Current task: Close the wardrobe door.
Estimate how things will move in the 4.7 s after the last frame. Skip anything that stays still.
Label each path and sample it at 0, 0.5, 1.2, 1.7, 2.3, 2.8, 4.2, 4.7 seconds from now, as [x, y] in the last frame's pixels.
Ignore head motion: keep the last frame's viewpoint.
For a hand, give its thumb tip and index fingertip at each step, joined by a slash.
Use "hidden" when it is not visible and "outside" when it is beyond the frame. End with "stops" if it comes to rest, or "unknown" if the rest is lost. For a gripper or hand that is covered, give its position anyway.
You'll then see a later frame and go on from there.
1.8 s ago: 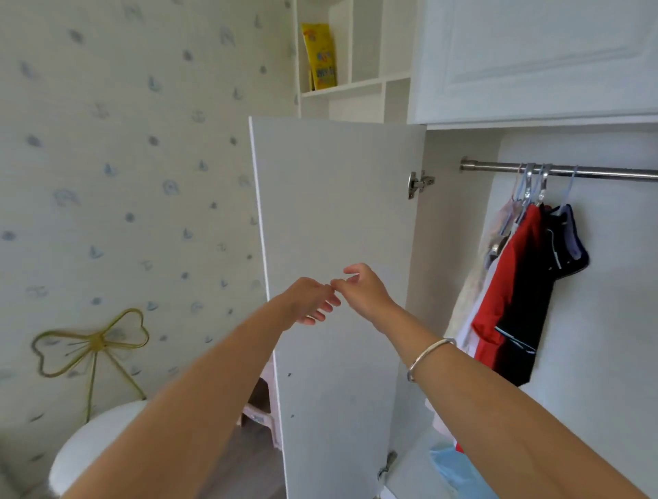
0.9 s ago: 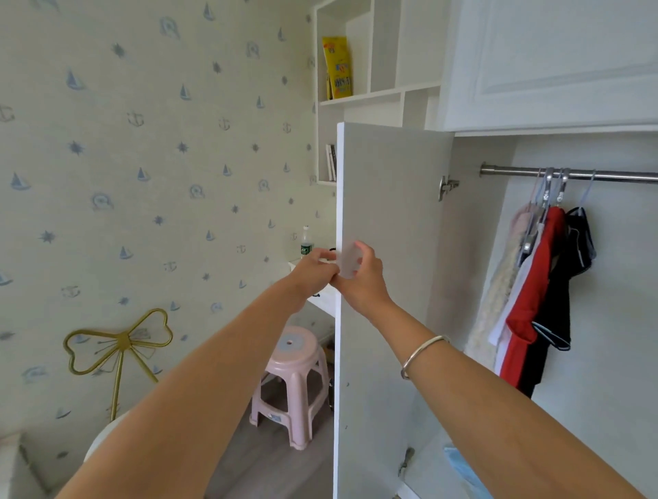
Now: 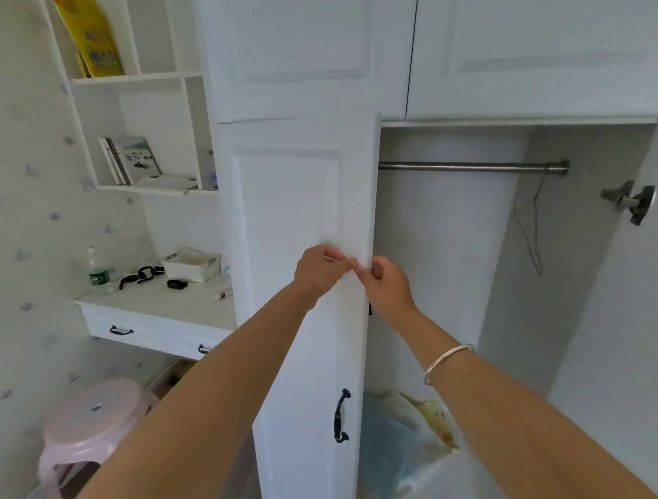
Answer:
white wardrobe door: [303, 319] [302, 274] [297, 264] [371, 335] stops
white wardrobe door: [617, 340] [617, 340] [617, 340] [617, 340] [617, 340] outside [510, 371] [493, 327]
left hand: [359, 261]/[346, 262] [373, 251]/[370, 244] [372, 245]/[377, 238] [428, 261]/[433, 267] outside outside [473, 323]/[483, 322] [402, 264]/[401, 285]
right hand: [353, 258]/[367, 279] [381, 243]/[382, 241] [381, 242]/[388, 240] [450, 264]/[457, 267] outside outside [480, 333]/[494, 303] [406, 300]/[432, 258]

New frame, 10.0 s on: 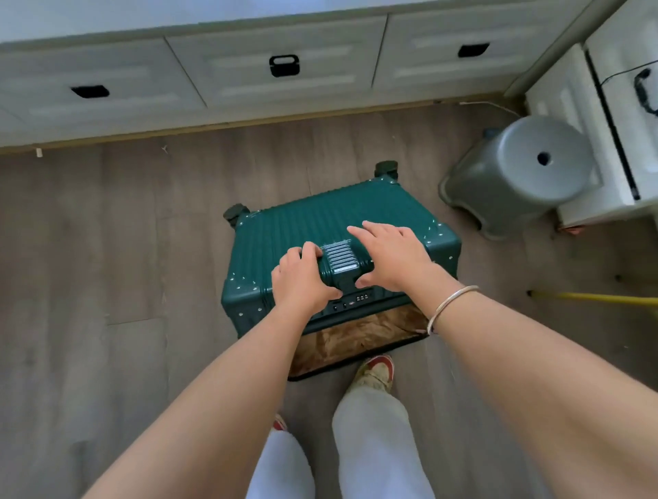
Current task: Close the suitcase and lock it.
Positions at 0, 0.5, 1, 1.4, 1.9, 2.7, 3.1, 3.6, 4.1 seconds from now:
dark green hard-shell suitcase: [339, 268] [345, 261] [351, 263] [357, 256] [371, 253] [427, 249] [435, 257] [442, 254] [436, 244]
left hand: [343, 290]/[318, 252] [355, 336]/[330, 288] [287, 280]/[251, 264] [265, 259]/[260, 267] [272, 261]/[269, 266] [301, 282]/[304, 264] [310, 281]/[325, 271] [309, 279]/[320, 277] [301, 277]/[306, 275]
right hand: [353, 283]/[350, 223] [367, 350]/[335, 299] [299, 303]/[299, 262] [264, 295]/[298, 248] [260, 304]/[292, 246] [309, 289]/[315, 259] [318, 297]/[325, 281] [314, 297]/[319, 274] [303, 269]/[315, 251]

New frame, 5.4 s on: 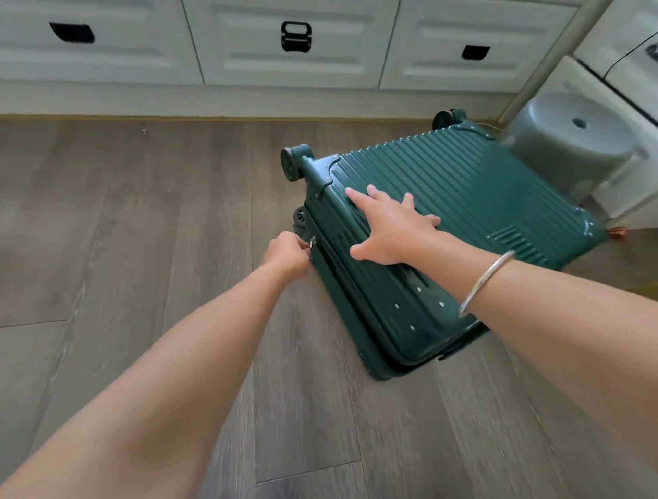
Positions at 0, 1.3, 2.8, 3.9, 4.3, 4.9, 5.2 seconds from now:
dark green hard-shell suitcase: [437, 237] [407, 200] [360, 192] [286, 202] [266, 212] [270, 205] [270, 201]
left hand: [304, 249]/[308, 250] [274, 236]/[280, 248] [414, 220]/[400, 230] [386, 226]/[422, 169] [364, 252]/[404, 187] [369, 222]/[406, 180] [388, 225]/[387, 177]
right hand: [358, 248]/[351, 186] [328, 253]/[298, 182] [457, 210]/[485, 214] [414, 234]/[414, 216] [392, 246]/[378, 228] [394, 254]/[389, 261] [324, 306]/[329, 315]

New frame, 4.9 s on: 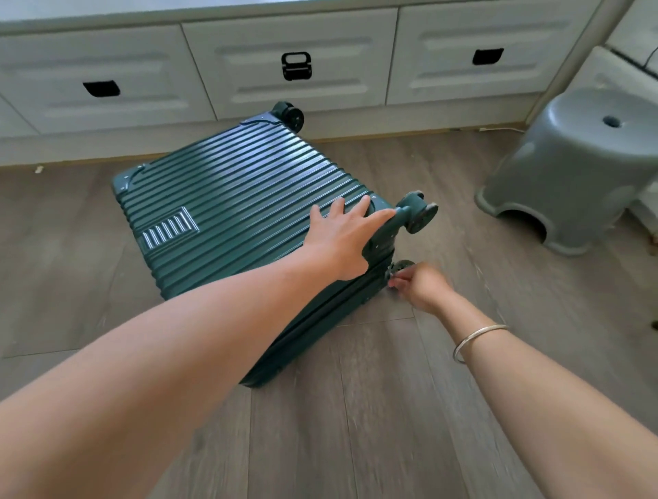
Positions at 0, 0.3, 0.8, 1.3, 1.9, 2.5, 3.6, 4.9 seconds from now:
dark green hard-shell suitcase: [257, 237] [255, 234] [256, 241] [292, 221] [322, 209] [319, 207] [332, 203] [336, 193]
left hand: [354, 250]/[392, 204] [375, 252]/[374, 202] [245, 362]/[283, 254] [348, 315]/[357, 254] [395, 287]/[421, 230] [372, 256]/[380, 200] [364, 250]/[389, 202] [243, 222]/[213, 201]
right hand: [392, 280]/[388, 287] [314, 337]/[321, 346] [317, 338]/[321, 348] [378, 314]/[378, 313] [394, 318]/[401, 321] [401, 311]/[395, 327] [336, 283]/[345, 291] [442, 219]/[459, 215]

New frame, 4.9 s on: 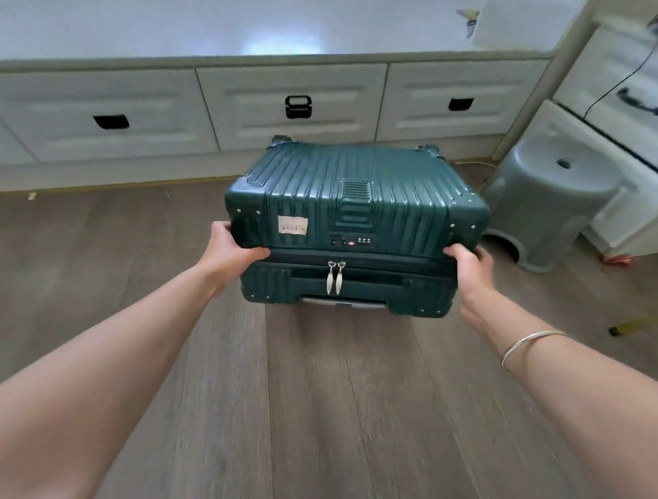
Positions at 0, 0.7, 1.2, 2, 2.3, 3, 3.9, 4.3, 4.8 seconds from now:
dark green hard-shell suitcase: [353, 226] [361, 222] [366, 230] [370, 230] [368, 228] [369, 238] [356, 237] stops
left hand: [272, 252]/[241, 233] [273, 150]/[234, 137] [337, 162]/[336, 156] [362, 153]/[361, 150] [341, 131]/[335, 111] [349, 147]/[327, 127] [347, 147]/[294, 146] [344, 148]/[293, 147] [341, 146]/[294, 146]
right hand: [443, 248]/[454, 244] [445, 156]/[506, 161] [373, 161]/[357, 154] [361, 153]/[361, 149] [367, 156]/[369, 144] [370, 145]/[366, 140] [348, 150]/[344, 151] [349, 154]/[355, 153] [365, 162]/[389, 166]

